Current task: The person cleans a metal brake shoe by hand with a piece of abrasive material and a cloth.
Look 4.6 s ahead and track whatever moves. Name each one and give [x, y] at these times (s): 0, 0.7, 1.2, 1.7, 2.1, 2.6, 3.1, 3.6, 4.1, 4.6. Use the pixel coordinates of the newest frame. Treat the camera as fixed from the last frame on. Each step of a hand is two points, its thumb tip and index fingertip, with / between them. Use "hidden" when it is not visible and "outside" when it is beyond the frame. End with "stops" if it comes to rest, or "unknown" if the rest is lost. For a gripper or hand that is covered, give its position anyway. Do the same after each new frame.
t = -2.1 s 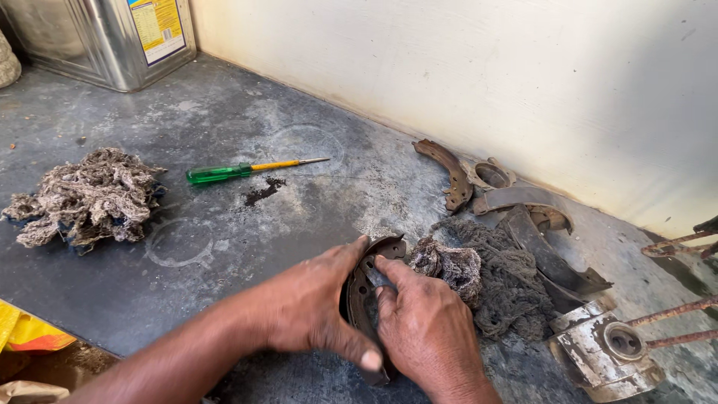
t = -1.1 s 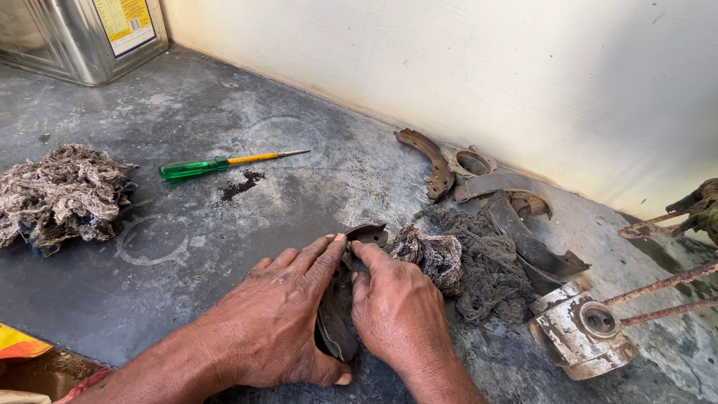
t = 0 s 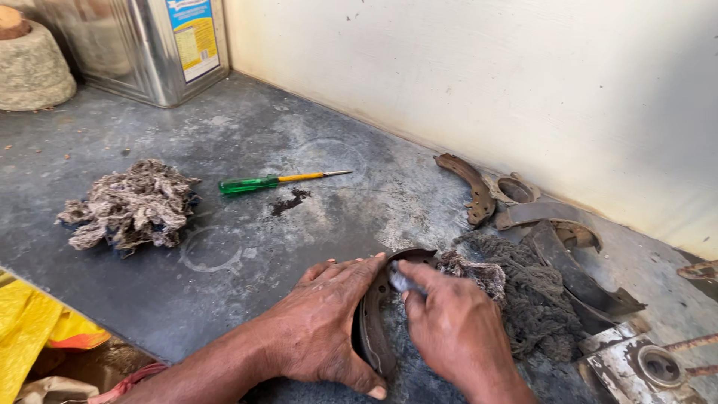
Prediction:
curved metal brake shoe: [374, 295] [373, 284] [374, 283] [372, 295] [366, 289] [368, 281] stops
small gray abrasive piece: [399, 281] [388, 293] [400, 282] [394, 289] [383, 300] [389, 278] [378, 301] [378, 309] [380, 301] [372, 315]
left hand: [374, 402]/[373, 255] [373, 374]/[372, 248] [379, 377]/[372, 251] [365, 377]/[374, 256] [364, 372]/[370, 253] [362, 366]/[370, 247] [363, 366]/[371, 247] [361, 364]/[372, 247] [365, 365]/[375, 248] [361, 358]/[370, 242]
right hand: [411, 304]/[405, 278] [394, 308]/[394, 277] [407, 305]/[407, 276] [399, 306]/[399, 273] [393, 310]/[389, 281] [406, 303]/[402, 275] [390, 312]/[383, 279] [394, 319]/[384, 279] [396, 322]/[387, 287] [381, 319]/[373, 285]

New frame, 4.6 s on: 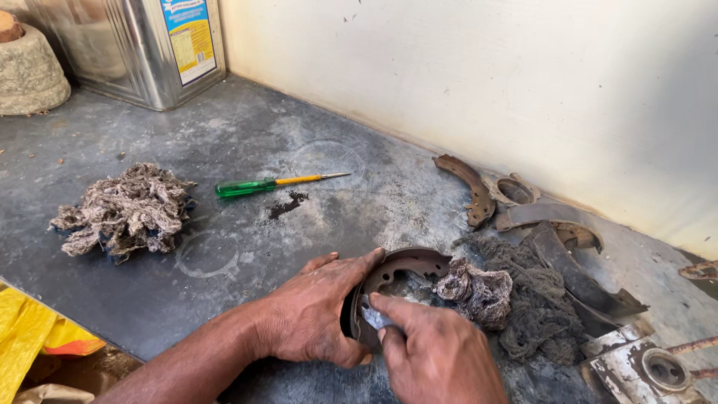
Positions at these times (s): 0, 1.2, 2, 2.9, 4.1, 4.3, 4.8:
small gray abrasive piece: [376, 318] [383, 296] [382, 318] [385, 325] [384, 315] [381, 335] [385, 332]
right hand: [386, 322]/[377, 287] [393, 311]/[389, 277] [403, 340]/[391, 308] [399, 349]/[394, 307] [395, 344]/[392, 307] [395, 354]/[390, 311] [401, 357]/[397, 315]

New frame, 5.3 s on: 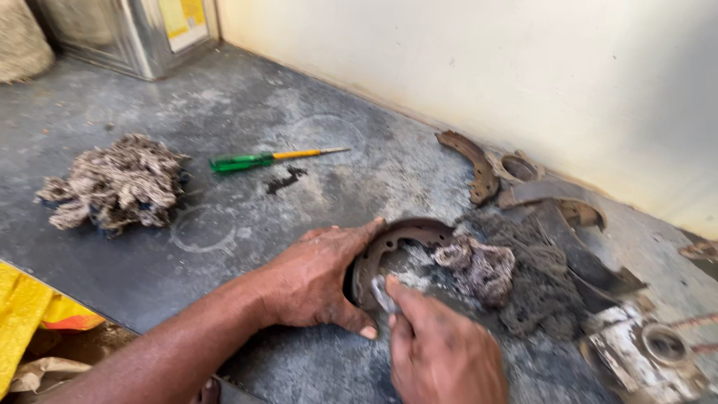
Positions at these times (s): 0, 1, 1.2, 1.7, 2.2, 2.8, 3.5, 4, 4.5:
curved metal brake shoe: [374, 251] [376, 250] [372, 248] [368, 245] [371, 250] [370, 248] [381, 246] [377, 255] [367, 267]
small gray abrasive piece: [383, 295] [383, 283] [378, 291] [370, 305] [372, 298] [423, 303] hidden hidden hidden
small pinkish-gray rag: [477, 267] [477, 267] [477, 267] [477, 267] [477, 267] [477, 267] [470, 247] [415, 231] [383, 247]
left hand: [366, 344]/[374, 217] [370, 348]/[378, 216] [366, 344]/[372, 216] [367, 345]/[368, 213] [367, 346]/[374, 215] [362, 342]/[368, 214] [384, 229]/[377, 229] [384, 225]/[380, 227] [381, 223]/[374, 225]
right hand: [397, 324]/[395, 283] [402, 306]/[394, 269] [390, 309]/[383, 276] [381, 318]/[377, 286] [388, 314]/[384, 278] [437, 318]/[428, 297] [480, 255]/[487, 244] [417, 247]/[422, 227] [386, 282]/[375, 272]

